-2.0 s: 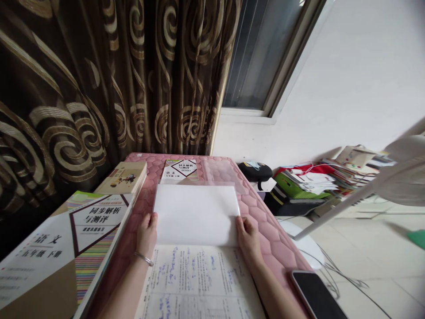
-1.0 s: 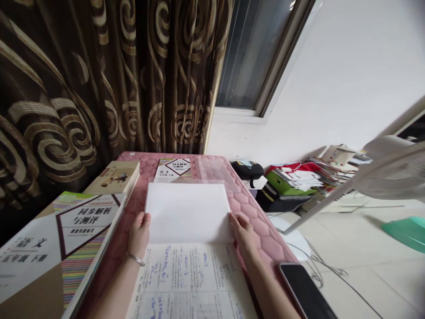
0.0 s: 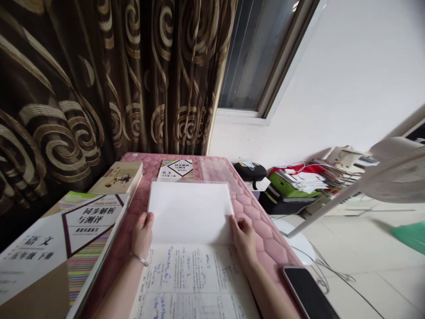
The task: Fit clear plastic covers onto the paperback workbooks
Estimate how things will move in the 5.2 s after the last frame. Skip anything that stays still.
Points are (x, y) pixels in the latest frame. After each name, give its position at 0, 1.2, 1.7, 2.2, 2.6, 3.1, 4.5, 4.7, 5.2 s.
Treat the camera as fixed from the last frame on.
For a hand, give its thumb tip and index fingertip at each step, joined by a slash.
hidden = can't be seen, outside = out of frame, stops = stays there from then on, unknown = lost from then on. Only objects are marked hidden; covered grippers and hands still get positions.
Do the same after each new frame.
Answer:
left hand: (153, 213)/(151, 223) (155, 214)/(153, 222) (154, 213)/(154, 221) (154, 215)/(153, 224) (153, 217)/(150, 225) (154, 216)/(152, 223) (153, 218)/(149, 216) (152, 222)/(148, 216) (153, 222)/(151, 220)
right hand: (232, 216)/(234, 225) (231, 217)/(230, 225) (230, 216)/(229, 223) (231, 217)/(230, 223) (230, 216)/(230, 224) (232, 216)/(232, 225) (223, 218)/(224, 217) (223, 219)/(225, 217) (222, 221)/(219, 217)

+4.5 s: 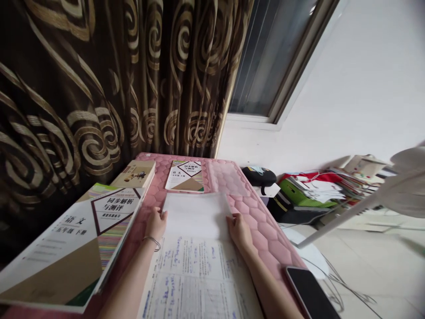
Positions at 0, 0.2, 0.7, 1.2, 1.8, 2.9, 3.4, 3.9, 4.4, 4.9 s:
blue and white math workbook with clear plastic cover: (197, 241) (196, 242) (196, 243) (196, 257) (192, 256) (195, 254) (192, 254) (195, 256) (193, 255) (191, 255)
left hand: (165, 211)/(161, 209) (164, 215)/(161, 209) (166, 214)/(163, 213) (175, 228)/(180, 221) (199, 236)/(195, 221) (185, 212)/(180, 201) (179, 210)/(172, 200) (206, 213)/(205, 202) (184, 211)/(184, 200) (170, 207)/(166, 199)
right hand: (229, 217)/(230, 216) (229, 218)/(231, 216) (228, 219)/(226, 216) (229, 229)/(225, 226) (190, 210)/(192, 199) (201, 209)/(206, 199) (211, 209)/(217, 202) (213, 211)/(219, 203) (194, 210)/(199, 199) (213, 210)/(221, 203)

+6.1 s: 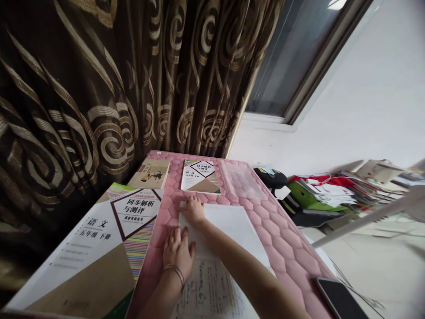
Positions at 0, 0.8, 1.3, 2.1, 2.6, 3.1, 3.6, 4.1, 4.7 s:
left hand: (189, 242)/(185, 227) (189, 241)/(186, 228) (189, 241)/(186, 227) (239, 244)/(233, 230) (260, 253)/(252, 234) stops
right hand: (179, 209)/(187, 202) (178, 217)/(184, 213) (180, 200)/(184, 197) (254, 239)/(244, 232) (244, 211)/(250, 211) (248, 229)/(255, 227) (242, 207)/(249, 209) (247, 222)/(255, 221) (248, 227)/(255, 224)

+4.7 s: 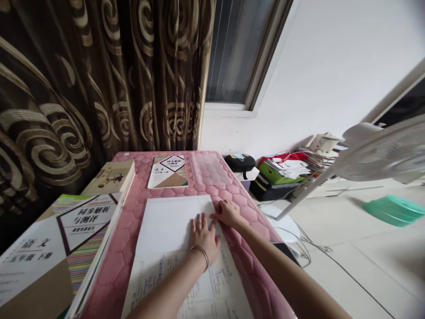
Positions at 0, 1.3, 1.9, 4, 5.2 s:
blue and white math workbook with clear plastic cover: (181, 252) (182, 251) (184, 250) (204, 247) (199, 235)
left hand: (219, 236)/(214, 219) (166, 213)/(160, 200) (164, 209)/(159, 198) (156, 301)/(171, 292) (217, 244)/(214, 222)
right hand: (212, 214)/(218, 210) (167, 208)/(173, 198) (196, 206)/(204, 196) (224, 207)/(230, 207) unknown

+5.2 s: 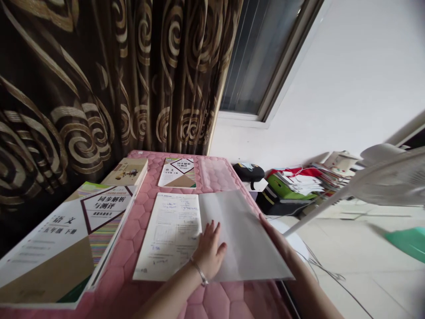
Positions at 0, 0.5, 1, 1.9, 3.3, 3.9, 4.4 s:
blue and white math workbook with clear plastic cover: (205, 234) (198, 231) (174, 235) (176, 234) (184, 233) stops
left hand: (222, 244)/(220, 223) (213, 224)/(209, 211) (150, 220)/(163, 223) (135, 257)/(138, 246) (152, 237)/(152, 235) (192, 207)/(190, 197) (169, 201)/(166, 192)

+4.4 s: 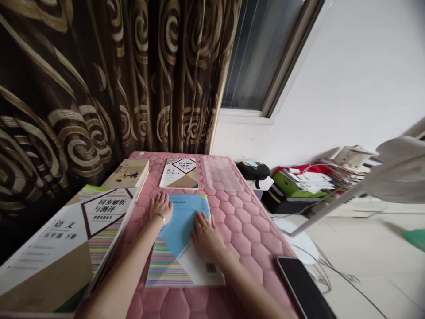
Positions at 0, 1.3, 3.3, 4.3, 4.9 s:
left hand: (171, 203)/(167, 194) (170, 263)/(172, 241) (229, 251)/(223, 244) (200, 216)/(195, 204) (181, 206)/(179, 195)
right hand: (189, 229)/(190, 215) (179, 233)/(181, 217) (210, 222)/(208, 230) (212, 221)/(208, 216) (189, 211)/(189, 203)

